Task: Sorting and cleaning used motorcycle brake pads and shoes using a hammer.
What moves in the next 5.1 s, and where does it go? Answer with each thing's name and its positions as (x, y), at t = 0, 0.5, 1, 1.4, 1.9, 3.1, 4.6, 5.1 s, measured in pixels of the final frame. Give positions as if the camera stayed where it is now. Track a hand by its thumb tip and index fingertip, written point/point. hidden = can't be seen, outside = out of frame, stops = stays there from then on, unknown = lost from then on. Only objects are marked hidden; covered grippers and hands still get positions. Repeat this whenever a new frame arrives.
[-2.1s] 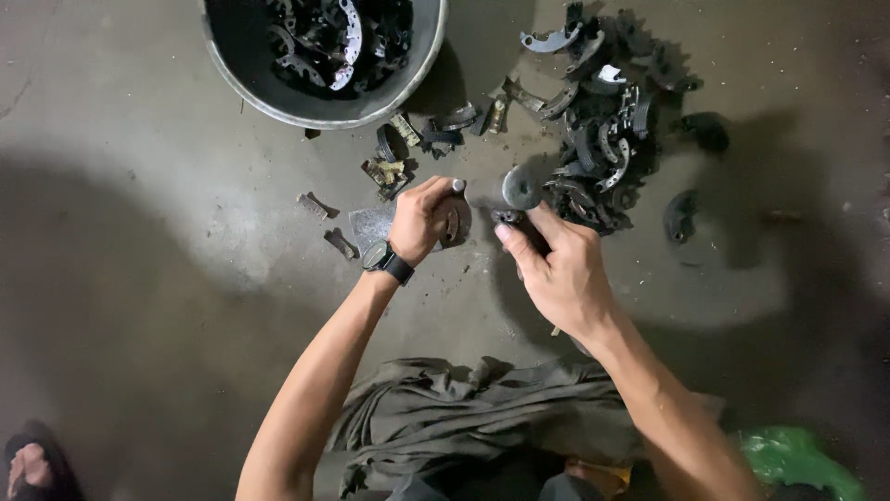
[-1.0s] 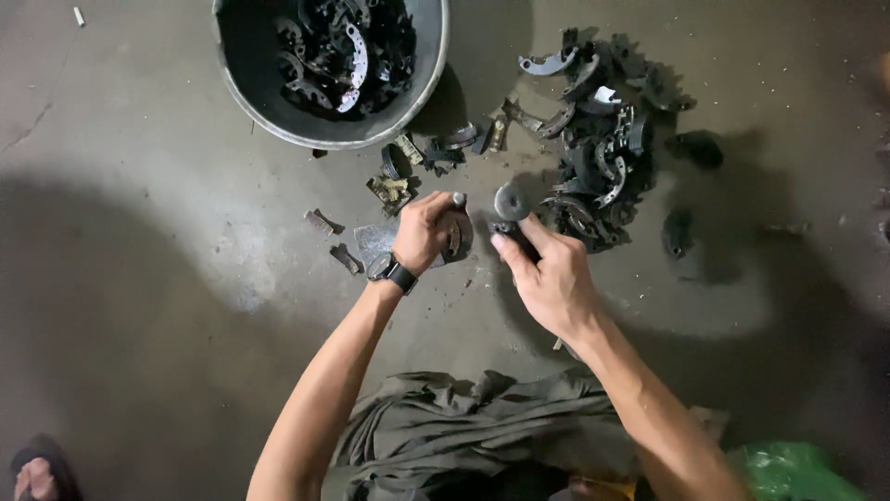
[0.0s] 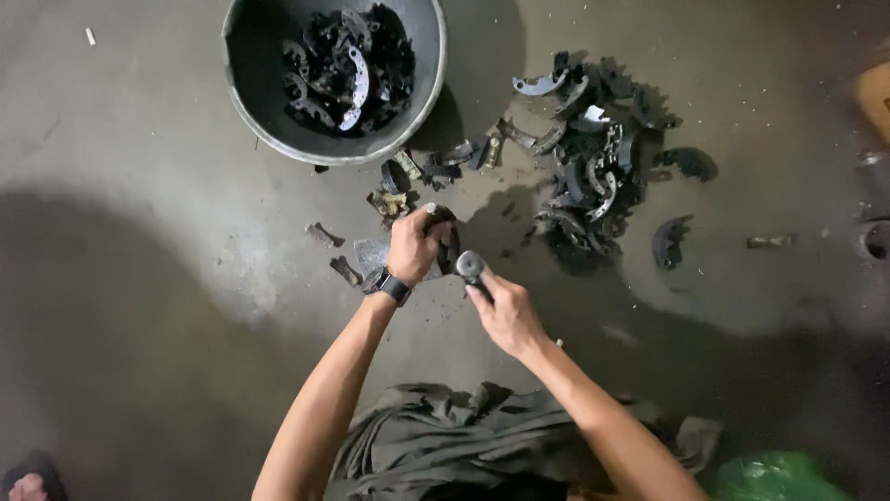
steel hammer: (471, 270) (475, 273) (476, 275) (494, 264) (502, 226) (481, 207) (470, 195) (503, 273)
steel chisel: (432, 213) (424, 205) (441, 217) (439, 213) (448, 213) (434, 219) hidden (405, 199)
left hand: (445, 223)/(448, 215) (430, 214)/(433, 206) (441, 226)/(443, 216) (441, 222)/(441, 214) (444, 229)/(447, 211) (438, 225)/(438, 216) (444, 230)/(453, 210) (424, 209)/(423, 191)
right hand: (472, 290)/(473, 267) (474, 294)/(473, 279) (478, 292)/(481, 281) (491, 287)/(494, 276) (498, 254)/(494, 250) (476, 237)/(479, 203) (472, 221)/(470, 195) (502, 293)/(504, 279)

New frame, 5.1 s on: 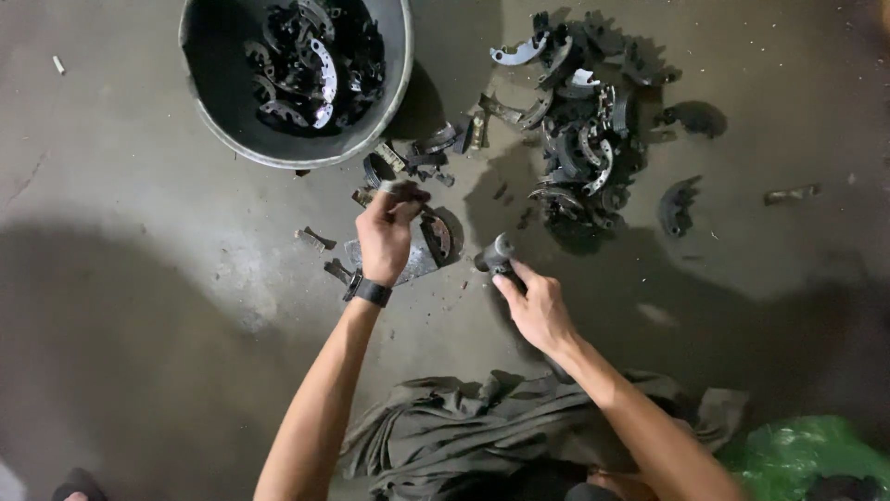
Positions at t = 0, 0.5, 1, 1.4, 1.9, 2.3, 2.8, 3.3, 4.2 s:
steel hammer: (498, 256) (518, 234) (528, 205) (529, 203) (504, 204) (526, 264) (585, 297) (528, 282) (580, 313)
steel chisel: (394, 191) (460, 207) (453, 204) (465, 212) (464, 220) (468, 284) (479, 351) (479, 351) hidden
rusty brake shoe with orange patch: (441, 234) (441, 234) (441, 234) (441, 234) (441, 234) (441, 234) (417, 235) (416, 243) (414, 258)
left hand: (409, 200)/(406, 182) (452, 218)/(459, 209) (446, 214)/(455, 202) (456, 224)/(470, 208) (456, 228)/(470, 216) (471, 297)/(462, 289) (453, 260)/(425, 252) (434, 269)/(435, 256) (491, 366)/(487, 354)
right hand: (499, 277)/(500, 263) (519, 265)/(512, 262) (529, 236)/(519, 219) (529, 237)/(519, 224) (510, 227)/(503, 219) (532, 277)/(543, 235) (565, 319)/(577, 303) (480, 301)/(484, 286) (426, 266)/(438, 260)

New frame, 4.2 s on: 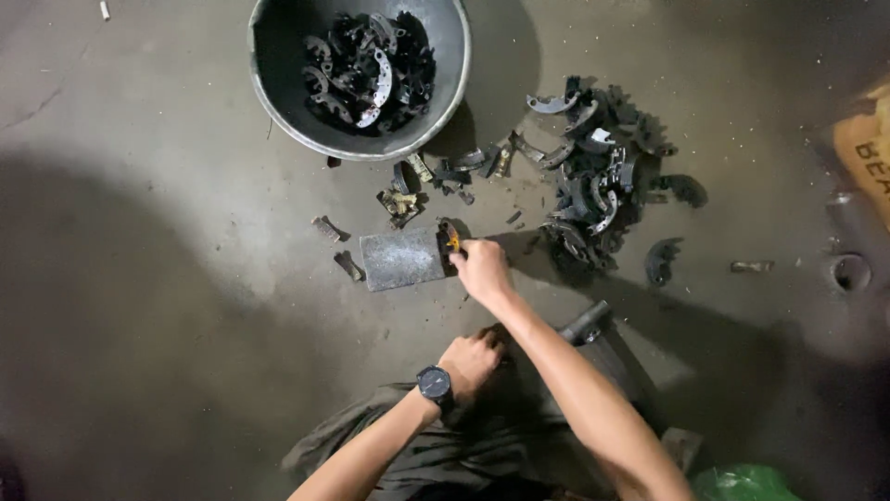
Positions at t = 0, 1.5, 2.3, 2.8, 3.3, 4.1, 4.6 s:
steel hammer: (587, 326) (579, 317) (548, 300) (555, 227) (535, 217) (532, 231) (529, 242)
steel chisel: hidden (468, 211) (480, 219) (483, 222) (470, 218) (449, 212) (458, 211)
rusty brake shoe with orange patch: (452, 242) (475, 244) stops
left hand: (494, 365)/(491, 353) (477, 224)/(476, 214) (484, 228)/(487, 222) (483, 231)/(493, 223) (483, 232)/(499, 219) (468, 224)/(472, 210) (468, 221)/(469, 206)
right hand: (453, 256)/(464, 253) (591, 341)/(603, 317) (546, 321)/(541, 312) (542, 247)/(537, 237) (532, 234)/(534, 224) (527, 252)/(523, 238) (521, 260)/(516, 249)

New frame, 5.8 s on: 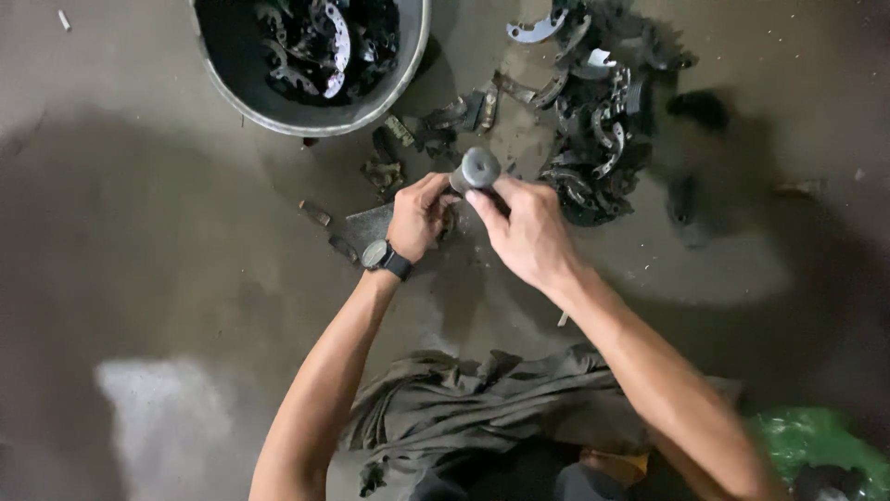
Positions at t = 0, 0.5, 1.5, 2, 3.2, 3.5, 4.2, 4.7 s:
steel hammer: (476, 174) (484, 189) (526, 222) (529, 223) (520, 231) (522, 231) (515, 234) (505, 227)
steel chisel: hidden hidden (451, 198) (475, 208) (449, 209) (467, 217) (463, 216) (453, 219)
left hand: (443, 202)/(460, 180) (446, 206)/(459, 187) (450, 211)/(452, 202) (448, 227)/(474, 202) (445, 220)/(452, 206) (438, 237)/(461, 214) (445, 236)/(462, 212) (434, 233)/(454, 211)
right hand: (475, 189)/(479, 175) (472, 210)/(473, 177) (518, 245)/(513, 240) (518, 242)/(515, 231) (512, 251)/(508, 240) (516, 255)/(511, 239) (502, 244)/(506, 215) (500, 246)/(499, 225)

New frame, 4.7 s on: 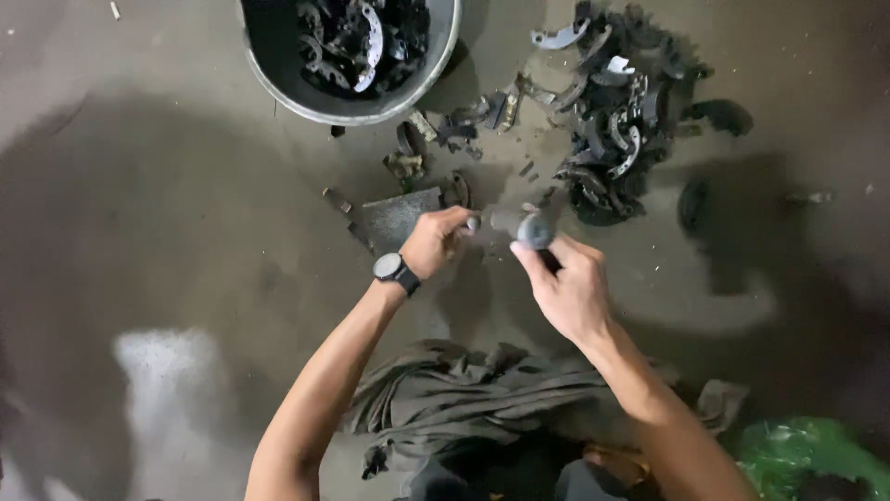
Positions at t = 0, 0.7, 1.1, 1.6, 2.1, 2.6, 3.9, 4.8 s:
steel hammer: (526, 230) (584, 293) (589, 296) (593, 292) (597, 294) (591, 295) (574, 265) (563, 274)
steel chisel: (470, 224) (492, 290) stops
rusty brake shoe with orange patch: (460, 189) (459, 203) (482, 223) (469, 239) (469, 261) outside stops
black worn brake shoe: (580, 174) (580, 174) (580, 174) (580, 174) (580, 174) (580, 174) (569, 191) (339, 103)
left hand: (453, 236)/(474, 216) (450, 231)/(452, 214) (479, 226)/(476, 213) (447, 261)/(439, 232) (448, 266)/(451, 248) (357, 163)/(332, 142) (553, 207)/(546, 193) (351, 113)/(342, 97)
right hand: (519, 247)/(520, 228) (588, 315)/(599, 286) (596, 312)/(609, 290) (591, 309)/(617, 294) (596, 309)/(620, 290) (589, 310)/(616, 284) (567, 285)/(595, 272) (560, 294)/(587, 275)

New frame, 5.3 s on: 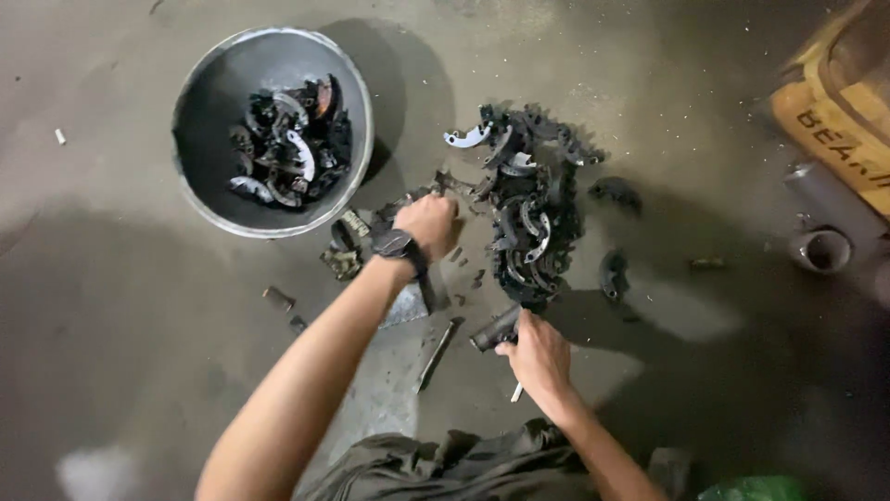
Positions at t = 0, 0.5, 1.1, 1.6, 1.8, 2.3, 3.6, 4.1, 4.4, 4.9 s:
steel hammer: (498, 330) (493, 315) (491, 327) (504, 324) (494, 328) (463, 332) (434, 273) (409, 287) (400, 257) (438, 277)
silver brake shoe: (467, 138) (467, 138) (467, 138) (467, 138) (467, 138) (467, 138) (368, 302) (365, 288) stops
dark gray brake shoe: (483, 188) (482, 164) hidden hidden hidden hidden hidden hidden hidden hidden
left hand: (456, 225)/(448, 221) (484, 177)/(470, 169) (339, 269)/(340, 255) (277, 195)/(257, 150) (347, 225)/(339, 176) (423, 168)/(422, 147) (394, 315)/(378, 297) (393, 309)/(379, 291) stops
right hand: (498, 349)/(520, 327) (493, 334)/(516, 314) (492, 345)/(514, 316) (498, 338)/(525, 317) (492, 346)/(520, 323) (463, 353)/(484, 326) (430, 334)/(438, 301) (411, 315)/(425, 305) (390, 309)/(405, 286) (407, 317)/(421, 304)

